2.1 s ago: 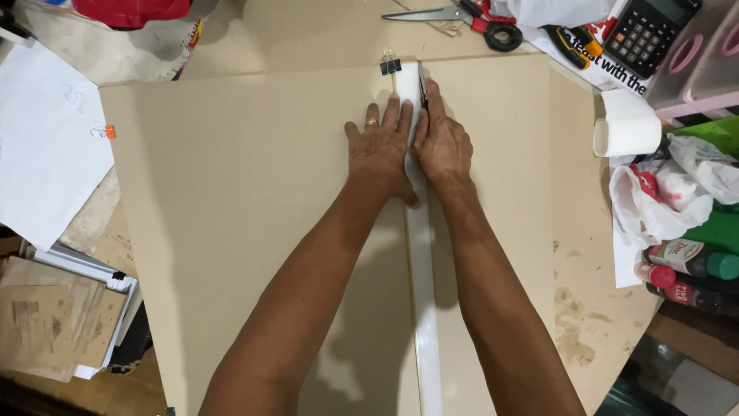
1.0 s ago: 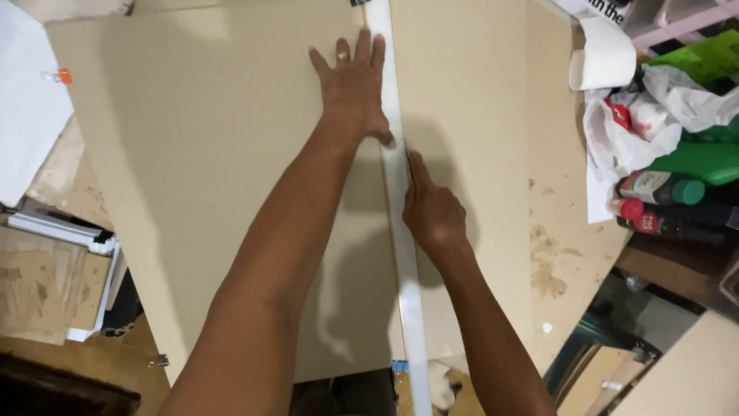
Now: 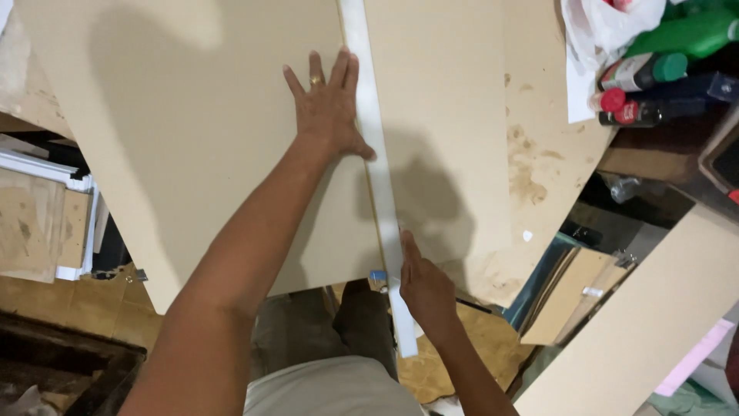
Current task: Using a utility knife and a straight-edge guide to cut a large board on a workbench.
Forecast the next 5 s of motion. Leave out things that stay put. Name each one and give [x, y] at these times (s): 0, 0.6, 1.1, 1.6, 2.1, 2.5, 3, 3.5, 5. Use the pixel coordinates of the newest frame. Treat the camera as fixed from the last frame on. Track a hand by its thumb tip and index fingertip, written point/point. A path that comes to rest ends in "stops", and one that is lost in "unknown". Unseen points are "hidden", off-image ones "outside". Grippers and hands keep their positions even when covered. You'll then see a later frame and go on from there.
utility knife: [403, 248] [408, 275] [416, 320] [439, 278] [402, 70] outside outside outside outside
left hand: [371, 156]/[354, 58] [386, 233]/[379, 145] [389, 236]/[377, 143] [380, 212]/[372, 132] [346, 51]/outside [346, 33]/outside stops
right hand: [407, 260]/[406, 225] [411, 284]/[411, 250] [424, 340]/[414, 299] [435, 293]/[444, 266] [404, 96]/[412, 61] outside outside outside outside

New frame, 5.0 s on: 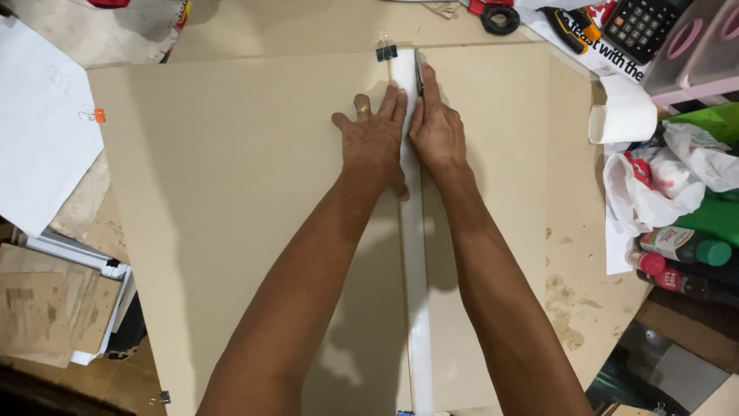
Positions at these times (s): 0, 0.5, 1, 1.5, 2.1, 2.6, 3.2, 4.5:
utility knife: [419, 79] [418, 80] [418, 87] [423, 86] [416, 77] [416, 91] [419, 114] [414, 85]
left hand: [404, 204]/[403, 93] [405, 204]/[403, 94] [404, 202]/[403, 94] [392, 186]/[400, 96] [395, 197]/[399, 96] [396, 199]/[399, 98] [383, 176]/[400, 92] [399, 200]/[400, 97]
right hand: [419, 101]/[426, 61] [420, 94]/[418, 69] [418, 105]/[425, 74] [423, 112]/[432, 78] [418, 92]/[419, 63] [418, 102]/[419, 74] [419, 128]/[422, 95] [417, 104]/[416, 76]

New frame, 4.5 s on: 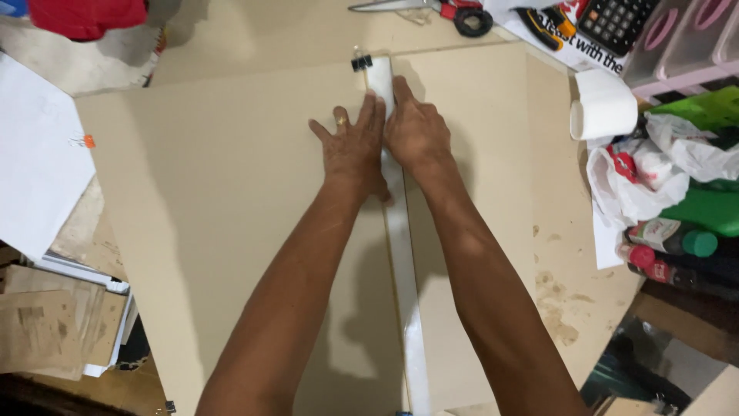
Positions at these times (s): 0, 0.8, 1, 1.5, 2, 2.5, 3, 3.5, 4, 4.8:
utility knife: [394, 92] [403, 121] [405, 151] [418, 269] [416, 257] [424, 323] outside outside [457, 373] [438, 229]
left hand: [385, 206]/[381, 105] [381, 194]/[382, 99] [387, 200]/[382, 102] [393, 210]/[383, 102] [407, 365]/[402, 289] [408, 383]/[406, 299] [411, 389]/[406, 305] [413, 390]/[405, 303] [416, 393]/[409, 304] [397, 239]/[387, 151]
right hand: [397, 112]/[396, 83] [402, 136]/[405, 104] [408, 174]/[407, 142] [419, 282]/[423, 248] [420, 275]/[422, 244] [427, 339]/[427, 306] outside/[439, 414] outside [458, 393]/[465, 366] [438, 253]/[449, 229]

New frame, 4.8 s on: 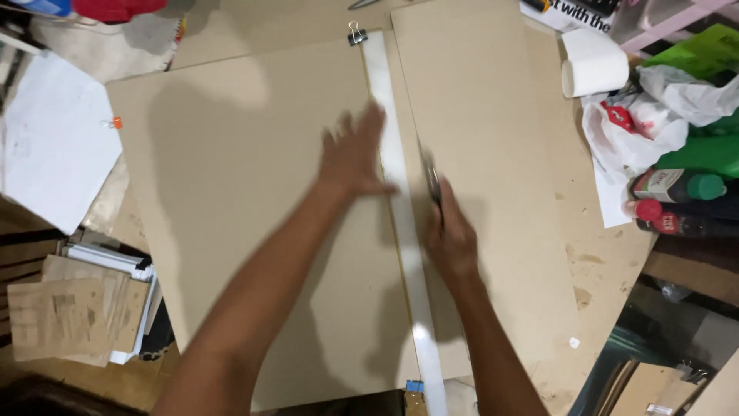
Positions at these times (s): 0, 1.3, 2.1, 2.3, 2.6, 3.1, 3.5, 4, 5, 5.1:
utility knife: [433, 181] [388, 72] [420, 239] [419, 234] [421, 245] [448, 404] outside [534, 380] [429, 292] [427, 293]
left hand: [396, 199]/[382, 116] [387, 172]/[375, 79] [388, 173]/[376, 87] [395, 234]/[389, 165] [414, 326]/[406, 239] [419, 332]/[403, 241] [418, 336]/[404, 242] [417, 331]/[405, 242] [415, 333]/[406, 245] [413, 333]/[413, 244]
right hand: [434, 206]/[443, 180] [392, 90]/[391, 59] [424, 255]/[425, 224] [424, 253]/[425, 220] [425, 262]/[425, 230] outside/[449, 386] outside [538, 371]/[537, 373] [432, 311]/[433, 279] [431, 311]/[431, 277]

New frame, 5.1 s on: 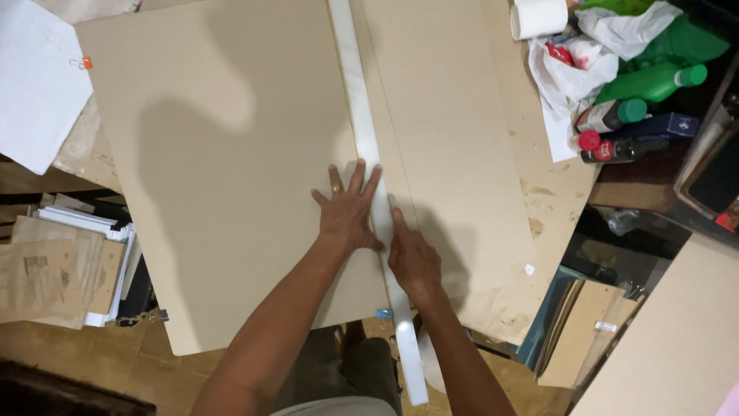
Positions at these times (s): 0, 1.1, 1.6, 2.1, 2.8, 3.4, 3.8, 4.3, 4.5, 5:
utility knife: [393, 220] [481, 335] [485, 303] [402, 211] [400, 276] [485, 331] [495, 306] [491, 379] [493, 390] [482, 394]
beige board strips: [450, 129] [450, 129] [450, 129] [450, 129] [450, 129] [450, 129] [458, 177] [445, 190] [448, 202] [408, 176]
left hand: [379, 252]/[378, 170] [380, 253]/[383, 170] [379, 253]/[373, 167] [377, 254]/[369, 168] [375, 255]/[369, 167] [379, 257]/[367, 166] [379, 256]/[367, 164] [381, 246]/[367, 172] [381, 220]/[370, 199] [424, 228]/[396, 229]
right hand: [397, 236]/[397, 205] [465, 343]/[466, 340] [465, 294]/[469, 302] [404, 227]/[412, 206] [404, 294]/[402, 259] [466, 345]/[470, 336] [504, 274]/[492, 280] [508, 337]/[500, 331] [508, 350]/[500, 343] [497, 357]/[484, 370]

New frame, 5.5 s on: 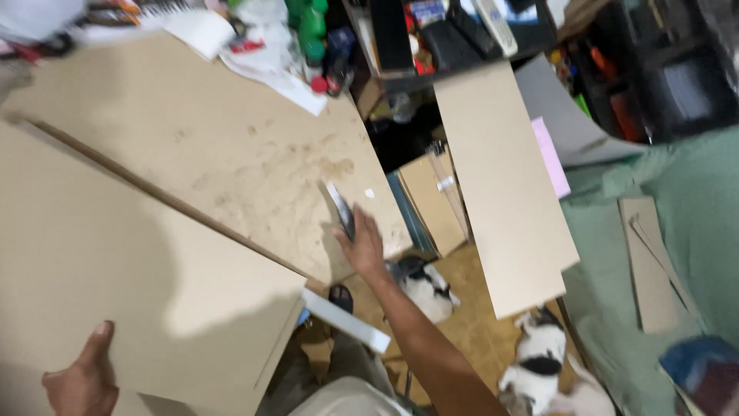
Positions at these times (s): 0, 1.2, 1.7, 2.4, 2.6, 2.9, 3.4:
beige board strips: [133, 277] [172, 307] [111, 291] [107, 308] [112, 317] [109, 318] [117, 314]
black pen: hidden [463, 189] [384, 215] [229, 267] [195, 267] [202, 259] [227, 274]
left hand: [114, 321]/[83, 365] [205, 316]/[144, 370] [141, 369]/[136, 369] [138, 403]/outside [154, 406]/outside [149, 407]/outside [154, 400]/[142, 415]
right hand: [337, 232]/[356, 210] [487, 244]/[487, 248] [456, 191]/[461, 171] [205, 266]/[201, 264] [170, 270]/[171, 268] [178, 265]/[172, 263] [204, 273]/[203, 263]

